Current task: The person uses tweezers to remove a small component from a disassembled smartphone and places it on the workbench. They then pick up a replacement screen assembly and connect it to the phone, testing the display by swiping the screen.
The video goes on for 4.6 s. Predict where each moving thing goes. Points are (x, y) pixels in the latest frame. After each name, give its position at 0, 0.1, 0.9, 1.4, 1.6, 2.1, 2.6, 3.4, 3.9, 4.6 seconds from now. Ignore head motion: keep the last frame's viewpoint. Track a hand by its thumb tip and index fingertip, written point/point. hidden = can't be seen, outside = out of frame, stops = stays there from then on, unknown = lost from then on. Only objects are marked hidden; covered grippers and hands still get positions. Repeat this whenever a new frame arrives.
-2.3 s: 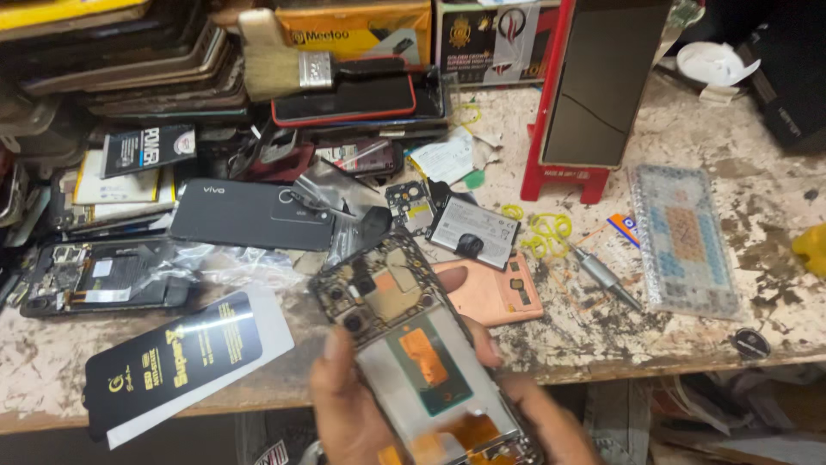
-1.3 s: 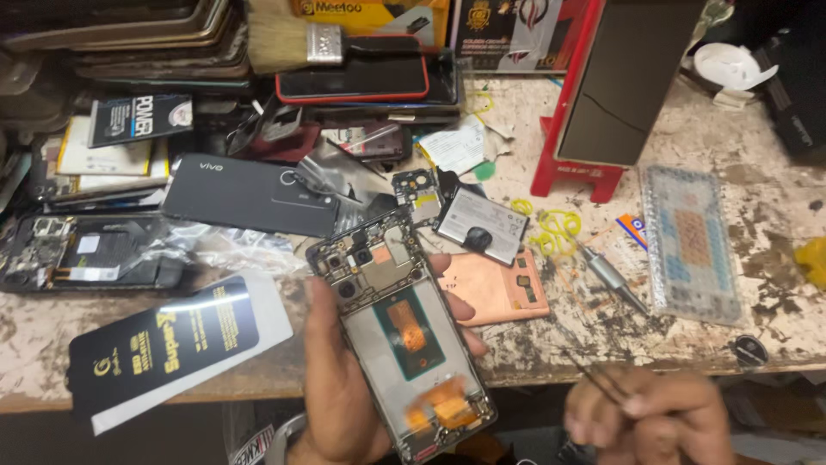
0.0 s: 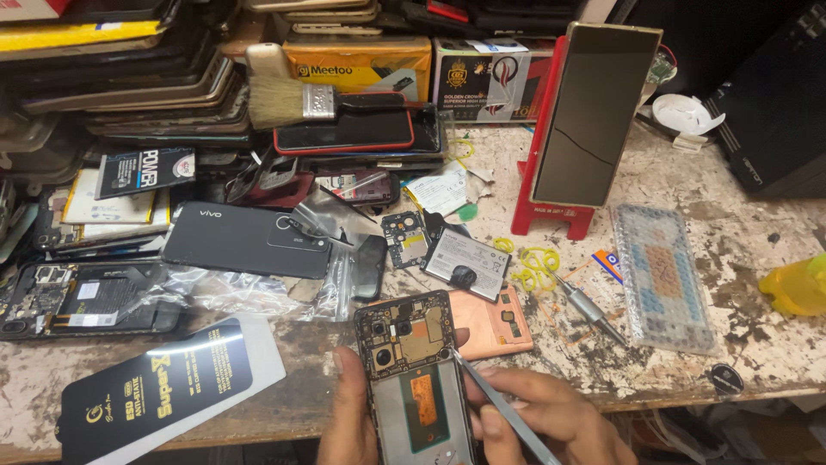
opened smartphone frame with orange flex cable: (418, 391) (419, 390) (414, 384) (408, 382) (396, 396) (386, 391) (408, 381) (419, 378) (418, 374) (414, 373)
black tweezers: (508, 412) (509, 412) (473, 402) (471, 400) (462, 411) (614, 360) (530, 339) (449, 413) (530, 399) (644, 380)
phone motherboard with cameras: (405, 336) (406, 335) (403, 327) (397, 325) (374, 341) (369, 335) (405, 315) (422, 308) (423, 308) (415, 307)
left hand: (332, 349)/(446, 332) (332, 347)/(447, 334) (336, 335)/(428, 315) (342, 334)/(431, 324) (334, 351)/(406, 331) (323, 336)/(423, 345) (337, 307)/(454, 345) (369, 302)/(464, 352) (360, 302)/(464, 365) (350, 293)/(467, 325)
right hand: (493, 390)/(518, 402) (494, 390)/(520, 402) (452, 403)/(487, 395) (452, 403)/(486, 395) (443, 409)/(476, 399) (564, 359)/(553, 338) (481, 348)/(484, 319) (456, 376)/(458, 320) (481, 346)/(476, 320) (633, 358)/(550, 342)

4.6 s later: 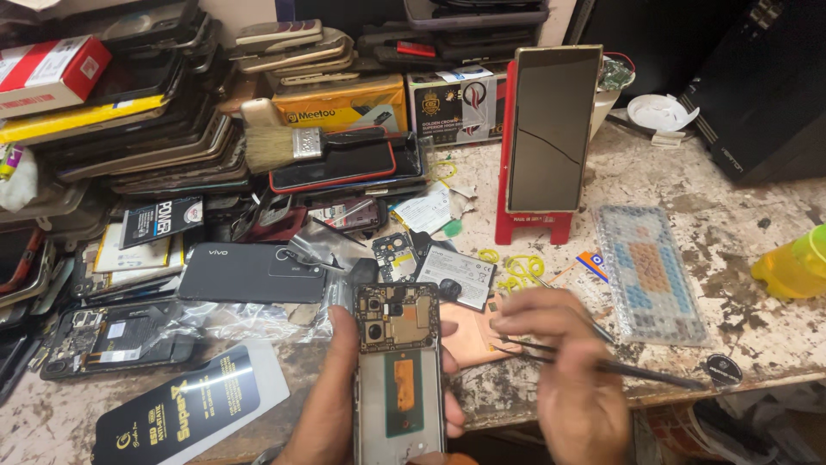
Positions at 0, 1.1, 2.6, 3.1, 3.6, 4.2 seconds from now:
opened smartphone frame with orange flex cable: (399, 377) (404, 389) (347, 377) (350, 370) (348, 332) (371, 324)
black tweezers: (600, 364) (469, 394) (565, 341) (521, 333) (531, 389) (517, 412)
phone motherboard with cameras: (398, 318) (400, 326) (467, 309) (442, 316) stops
left hand: (334, 310)/(448, 331) (336, 321)/(432, 329) (263, 331)/(369, 303) (252, 332)/(364, 288) (240, 291)/(374, 248) (298, 323)/(397, 292)
right hand: (586, 345)/(518, 338) (451, 403)/(456, 381) (506, 308)/(521, 293) (481, 326)/(504, 312) (471, 366)/(481, 350) (458, 386)/(470, 365)

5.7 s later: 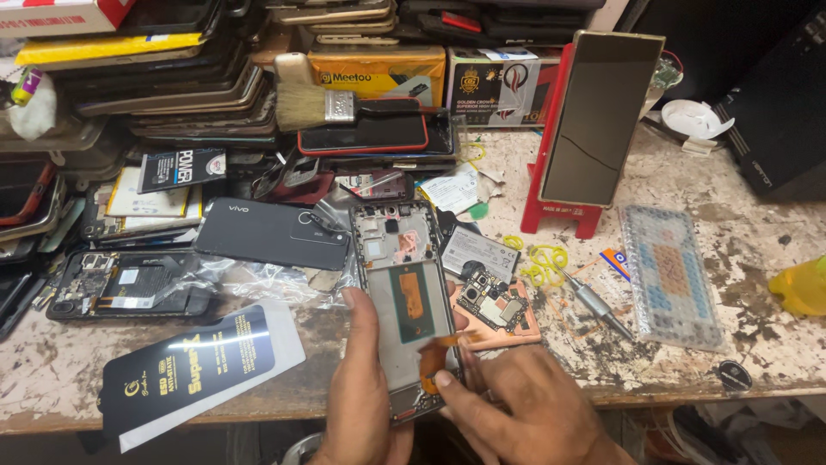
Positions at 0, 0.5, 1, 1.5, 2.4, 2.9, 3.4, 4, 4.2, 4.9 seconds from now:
opened smartphone frame with orange flex cable: (405, 307) (394, 305) (443, 415) (461, 427) (465, 426) (466, 425) (470, 426) (470, 432) (472, 431) (475, 418)
black tweezers: hidden (559, 395) (590, 344) (648, 403) (538, 405) (520, 398) (523, 399) (570, 434) (573, 433) (549, 413)
left hand: (348, 292)/(432, 285) (338, 298)/(422, 261) (425, 352)/(467, 326) (436, 396)/(474, 358) (438, 390)/(481, 363) (440, 391)/(478, 371) (441, 390)/(484, 366) (441, 392)/(481, 373) (443, 396)/(480, 381) (458, 430)/(456, 389)
right hand: (454, 409)/(443, 381) (500, 380)/(513, 350) (520, 337)/(529, 316) (603, 361)/(584, 329) (535, 413)/(550, 404) (530, 430)/(537, 415) (531, 434)/(540, 423) (533, 428)/(551, 409) (541, 431)/(554, 410) (518, 391)/(511, 368)

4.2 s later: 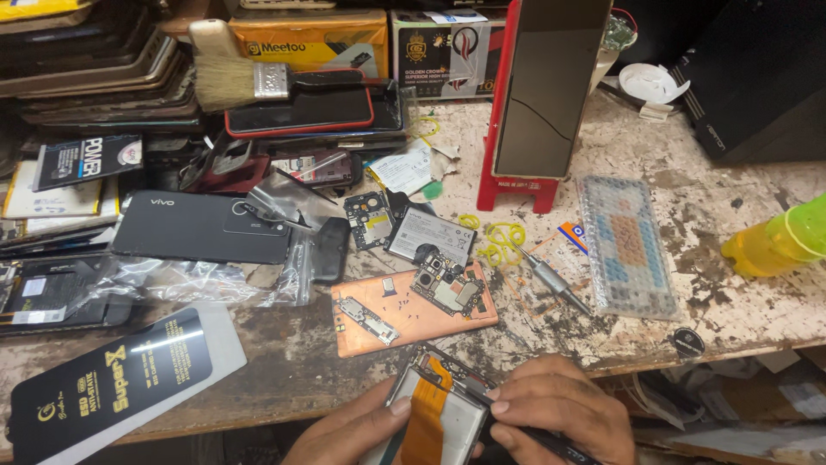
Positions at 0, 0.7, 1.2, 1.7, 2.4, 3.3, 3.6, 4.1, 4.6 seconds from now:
opened smartphone frame with orange flex cable: (430, 431) (435, 415) (440, 424) (440, 426) (443, 443) (431, 430) (432, 429) (435, 430) (441, 438)
black tweezers: (529, 430) (504, 412) (488, 423) (497, 419) (476, 401) (513, 429) (509, 457) (513, 448) (521, 429)
left hand: (397, 399)/(438, 377) (416, 430)/(416, 385) (417, 426)/(421, 385) (415, 427)/(430, 389) (416, 443)/(441, 411) (400, 430)/(414, 392) (414, 405)/(456, 378) (420, 417)/(453, 385) (427, 428)/(441, 386)
right hand: (497, 430)/(510, 408) (472, 390)/(464, 367) (499, 400)/(452, 379) (489, 399)/(456, 383) (480, 416)/(469, 398) (469, 427)/(464, 400) (460, 436)/(455, 417) (461, 416)/(462, 395) (462, 414)/(466, 401)

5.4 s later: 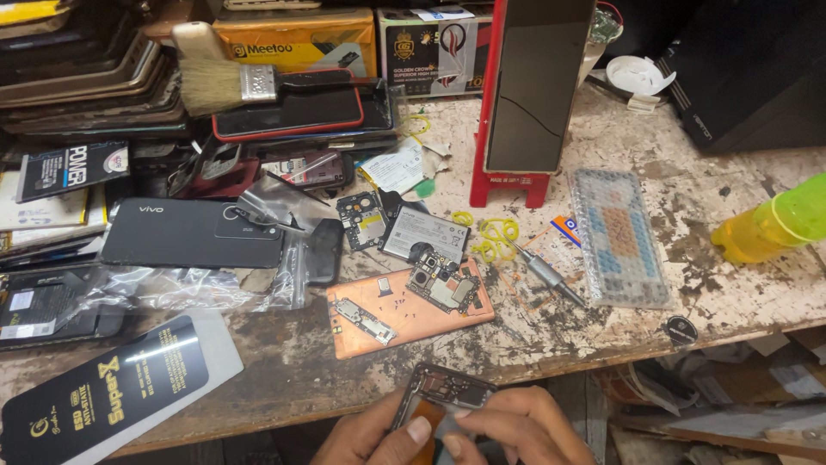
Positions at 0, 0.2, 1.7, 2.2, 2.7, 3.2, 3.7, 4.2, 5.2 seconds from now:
opened smartphone frame with orange flex cable: (436, 433) (434, 429) (420, 418) (412, 408) (405, 397) (406, 402) (416, 416) (419, 422) (421, 429)
black tweezers: hidden hidden (481, 412) (579, 355) (542, 393) (475, 384) (461, 403) (456, 396) (520, 380)
left hand: (417, 423)/(438, 388) (417, 420)/(436, 384) (406, 404)/(438, 375) (390, 386)/(411, 352) (382, 379)/(397, 312) (387, 384)/(405, 316) (382, 364)/(385, 348) (394, 386)/(404, 344) (405, 421)/(394, 369)
right hand: (448, 430)/(464, 411) (456, 429)/(466, 400) (480, 402)/(467, 372) (596, 335)/(523, 348) (501, 378)/(518, 365) (474, 392)/(491, 382) (475, 420)/(489, 405) (470, 410)/(483, 396) (504, 389)/(498, 380)

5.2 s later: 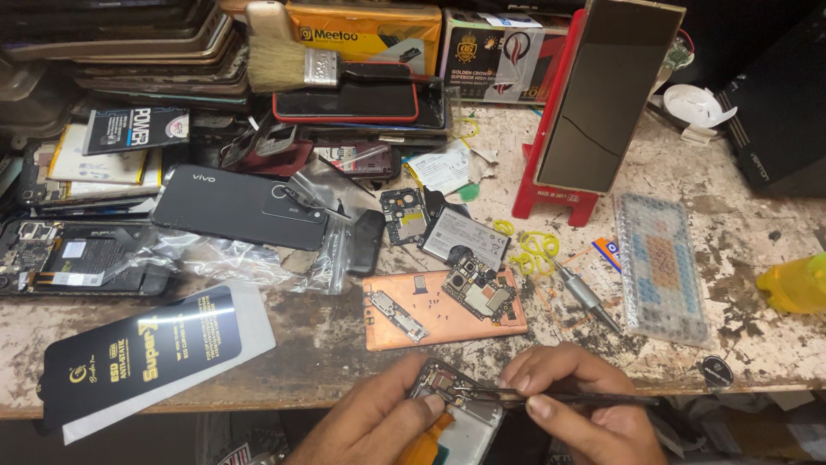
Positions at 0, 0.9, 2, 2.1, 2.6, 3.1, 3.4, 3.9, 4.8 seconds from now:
opened smartphone frame with orange flex cable: (445, 433) (449, 434) (446, 429) (446, 428) (453, 426) (456, 425) (455, 424) (457, 417) (510, 396)
black tweezers: (555, 398) (521, 435) (492, 427) (501, 426) (551, 421) (544, 418) (546, 419) (584, 399) (654, 386)
left hand: (430, 422)/(422, 368) (427, 404)/(432, 352) (423, 399)/(438, 348) (423, 398)/(431, 349) (429, 402)/(451, 358) (431, 402)/(462, 360) (428, 402)/(454, 363) (419, 389)/(436, 354) (363, 331)/(428, 318)
right hand: (536, 405)/(532, 394) (506, 435)/(519, 427) (502, 453)/(506, 448) (510, 443)/(528, 427) (516, 399)/(517, 382) (509, 398)/(513, 382) (515, 401)/(517, 385) (537, 390)/(536, 359) (588, 356)/(578, 330)

